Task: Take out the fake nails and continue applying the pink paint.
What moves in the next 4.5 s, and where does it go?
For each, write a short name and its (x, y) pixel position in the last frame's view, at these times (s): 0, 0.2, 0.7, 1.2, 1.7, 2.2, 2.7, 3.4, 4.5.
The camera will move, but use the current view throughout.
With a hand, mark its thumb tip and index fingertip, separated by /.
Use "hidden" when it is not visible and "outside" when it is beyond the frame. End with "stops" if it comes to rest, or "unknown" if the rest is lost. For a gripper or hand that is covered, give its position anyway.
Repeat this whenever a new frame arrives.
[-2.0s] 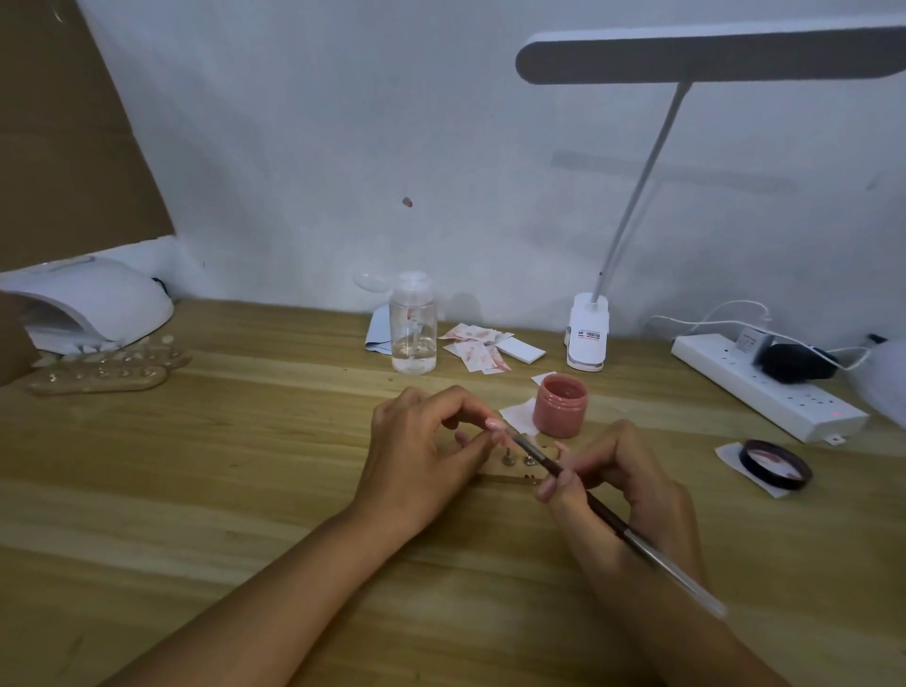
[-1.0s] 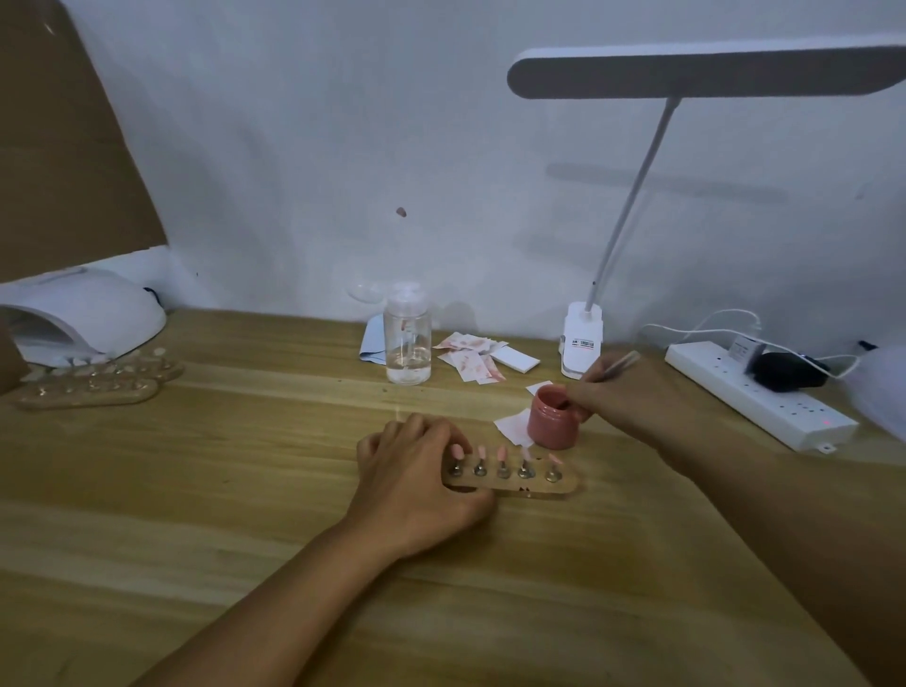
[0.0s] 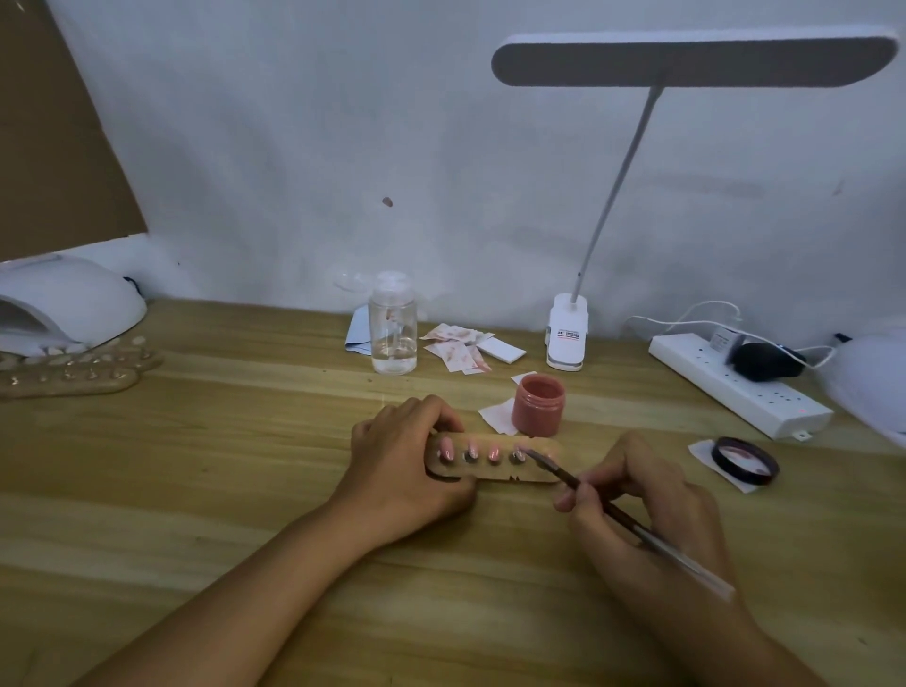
nail art brush: (627, 523) (645, 517) (626, 529) (637, 510) (629, 521) (639, 520) (646, 519) (615, 524) (610, 538)
left hand: (476, 475)/(463, 431) (476, 475)/(463, 432) (477, 477)/(464, 434) (476, 477)/(463, 435) (479, 479)/(465, 436) (477, 478)/(464, 434) (481, 487)/(466, 440) (488, 486)/(470, 442) (490, 488)/(474, 447)
right hand: (566, 494)/(577, 502) (590, 481)/(589, 455) (558, 510)/(574, 502) (575, 480)/(588, 497) (565, 484)/(576, 500) (577, 494)/(588, 505) (578, 474)/(597, 499) (559, 484)/(554, 495) (554, 496)/(555, 514)

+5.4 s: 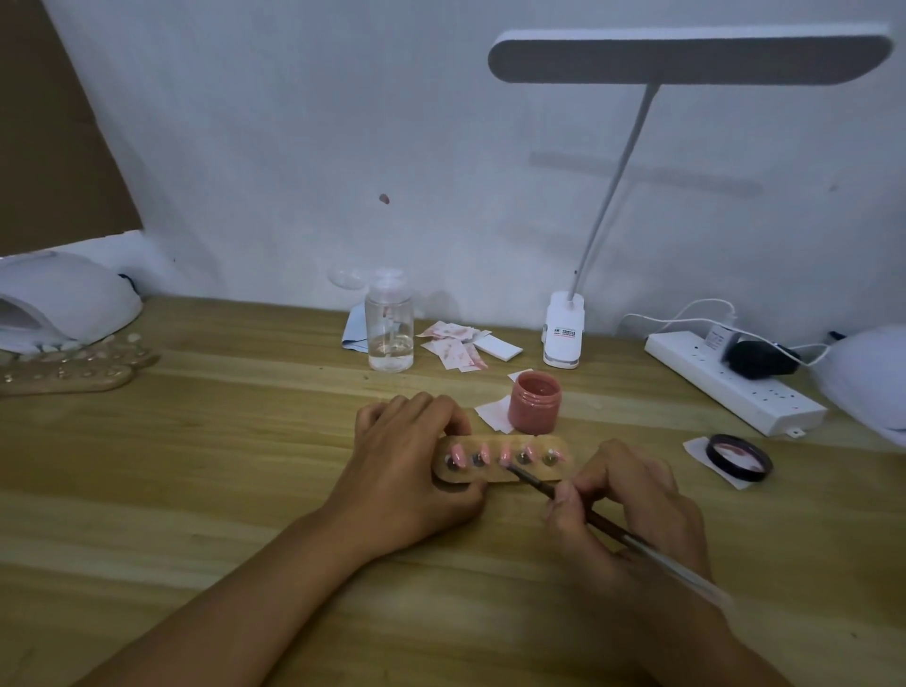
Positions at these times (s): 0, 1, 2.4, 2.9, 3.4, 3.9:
nail art brush: (617, 533) (743, 454) (620, 359) (590, 353) (629, 331) (481, 368)
wooden holder with pink fake nails: (504, 459) (528, 474) stops
pink gel paint jar: (534, 404) (534, 404) (555, 365) (550, 370) (505, 343) (432, 395)
black jar lid: (739, 458) (728, 454) (594, 354) (573, 368) (519, 329) (436, 378)
left hand: (482, 483)/(466, 441) (502, 434)/(485, 398) (589, 396)/(592, 359) (586, 395)/(577, 355) (540, 365)/(522, 320) (462, 398)/(435, 361)
right hand: (565, 492)/(570, 507) (686, 471)/(721, 455) (576, 369)/(579, 329) (551, 317)/(588, 334) (613, 283)/(600, 307) (522, 382)/(485, 358)

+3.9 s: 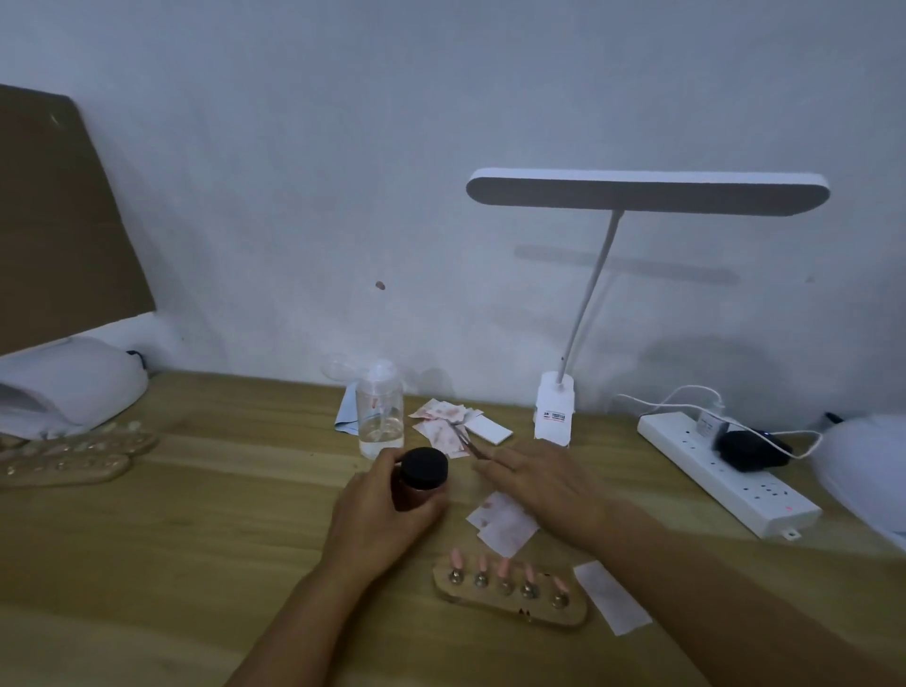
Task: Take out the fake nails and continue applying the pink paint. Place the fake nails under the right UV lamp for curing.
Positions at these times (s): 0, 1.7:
nail art brush: (473, 448) (443, 464)
black jar lid: (423, 467) (398, 462)

